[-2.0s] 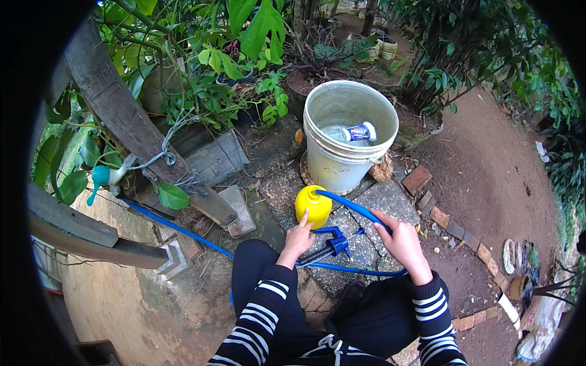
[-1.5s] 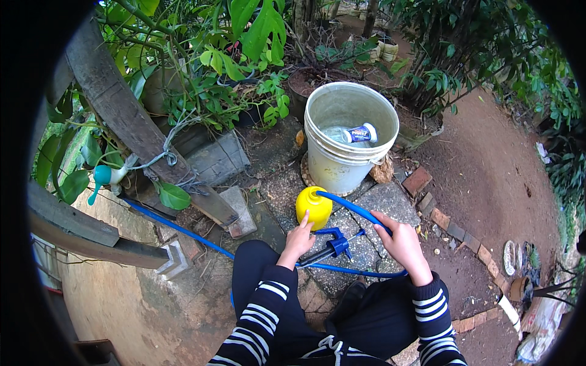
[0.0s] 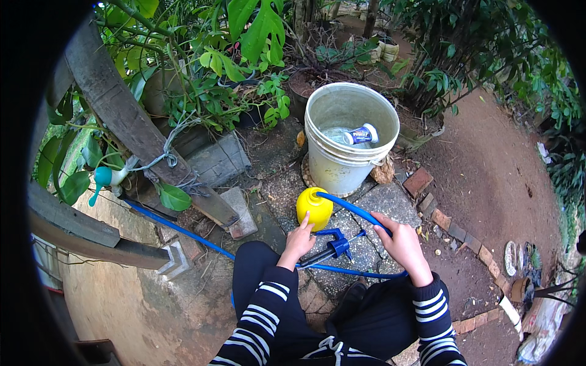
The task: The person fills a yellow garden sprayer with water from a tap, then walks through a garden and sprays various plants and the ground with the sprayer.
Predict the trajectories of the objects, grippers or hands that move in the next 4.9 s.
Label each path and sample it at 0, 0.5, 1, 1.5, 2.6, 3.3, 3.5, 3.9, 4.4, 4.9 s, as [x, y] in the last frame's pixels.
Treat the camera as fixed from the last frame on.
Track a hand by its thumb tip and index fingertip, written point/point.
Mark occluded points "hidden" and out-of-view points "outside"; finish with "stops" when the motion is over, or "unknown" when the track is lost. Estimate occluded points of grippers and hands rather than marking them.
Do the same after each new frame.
blue sprayer pump head: [339, 246] [339, 246] [339, 246] [339, 246] [339, 246] [339, 246] [339, 246] [339, 246] [339, 254] [401, 229]
blue garden hose: [355, 273] [355, 271] [338, 275] [337, 290] [345, 280] [346, 274] [351, 264] [347, 269] [337, 267] [337, 267]
right hand: [377, 228]/[375, 214] [377, 228]/[375, 214] [378, 230]/[376, 216] [380, 228]/[377, 216] [376, 230]/[374, 215] [386, 221]/[384, 208] [414, 215]/[409, 207] [421, 242]/[435, 228] [351, 257]/[351, 254] [419, 245]/[420, 242]

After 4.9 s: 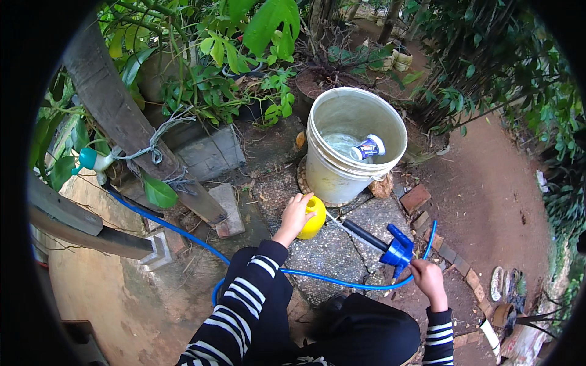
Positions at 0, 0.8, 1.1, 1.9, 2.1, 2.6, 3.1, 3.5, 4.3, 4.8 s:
yellow sprayer bottle: [309, 218] [316, 239] [316, 239] [310, 241] [315, 247] [313, 244] stops
blue sprayer pump head: [396, 253] [391, 253] [374, 245] [307, 240] [306, 245] [315, 234] stops
left hand: [313, 214]/[310, 195] [321, 244]/[317, 228] [319, 246]/[319, 226] [315, 249]/[309, 226] [319, 247]/[310, 220] [313, 241]/[313, 220] [305, 233]/[309, 218] [310, 248]/[312, 232] [324, 258]/[310, 221] [319, 257]/[300, 224]
right hand: [410, 268]/[412, 265] [422, 256]/[423, 254] [410, 239]/[410, 239] [323, 225]/[326, 226] [315, 229]/[316, 226] [339, 234]/[330, 213] [331, 248]/[339, 234] [345, 249]/[349, 226] [340, 239]/[334, 214] [331, 240]/[315, 220]

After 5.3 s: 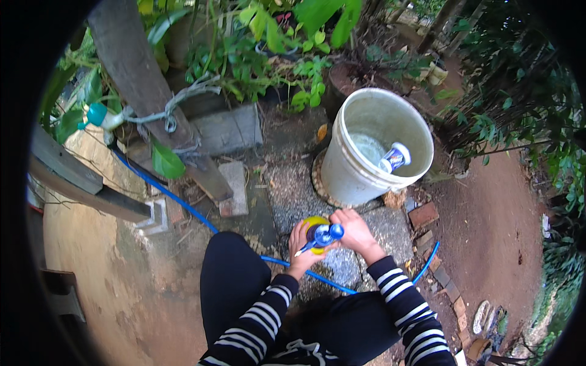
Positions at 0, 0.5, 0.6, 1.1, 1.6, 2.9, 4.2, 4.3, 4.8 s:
yellow sprayer bottle: [317, 234] [326, 247] [335, 259] hidden hidden [64, 206] [84, 85] [87, 77] hidden
blue sprayer pump head: [324, 235] [331, 248] [337, 249] hidden hidden [66, 184] [82, 87] [87, 78] [99, 57]
left hand: [324, 252]/[308, 223] [315, 288]/[309, 281] [319, 288]/[317, 276] [192, 357]/[192, 354] outside unknown
right hand: [329, 239]/[334, 223] [326, 263]/[336, 258] [330, 265]/[341, 263] [406, 256]/[414, 238] [232, 352]/[258, 322] [62, 200]/[68, 202] [82, 84]/[85, 86] [85, 77]/[89, 79] [96, 60]/[100, 60]

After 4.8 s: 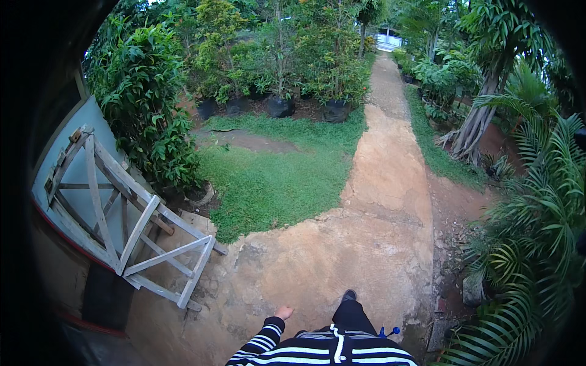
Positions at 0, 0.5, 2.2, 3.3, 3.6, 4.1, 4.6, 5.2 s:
yellow sprayer bottle: hidden hidden [296, 117] [235, 107] [222, 107] [201, 113] [192, 114] [175, 119]
blue sprayer pump head: [388, 333] [394, 245] [294, 112] [235, 105] [224, 104] [202, 111] [193, 112] [177, 116]
left hand: [292, 310]/[290, 314] [294, 277]/[293, 284] [273, 58]/[277, 58] [214, 64]/[216, 60] [199, 69]/[201, 66] [177, 74]/[180, 72] [159, 112]/[161, 112] [152, 136]/[153, 137]
right hand: [378, 327]/[383, 328] [384, 247]/[390, 247] [296, 115]/[299, 116] [236, 105]/[238, 105] [224, 106]/[226, 106] [206, 108]/[208, 109] [192, 114]/[193, 115] [175, 117]/[177, 118]

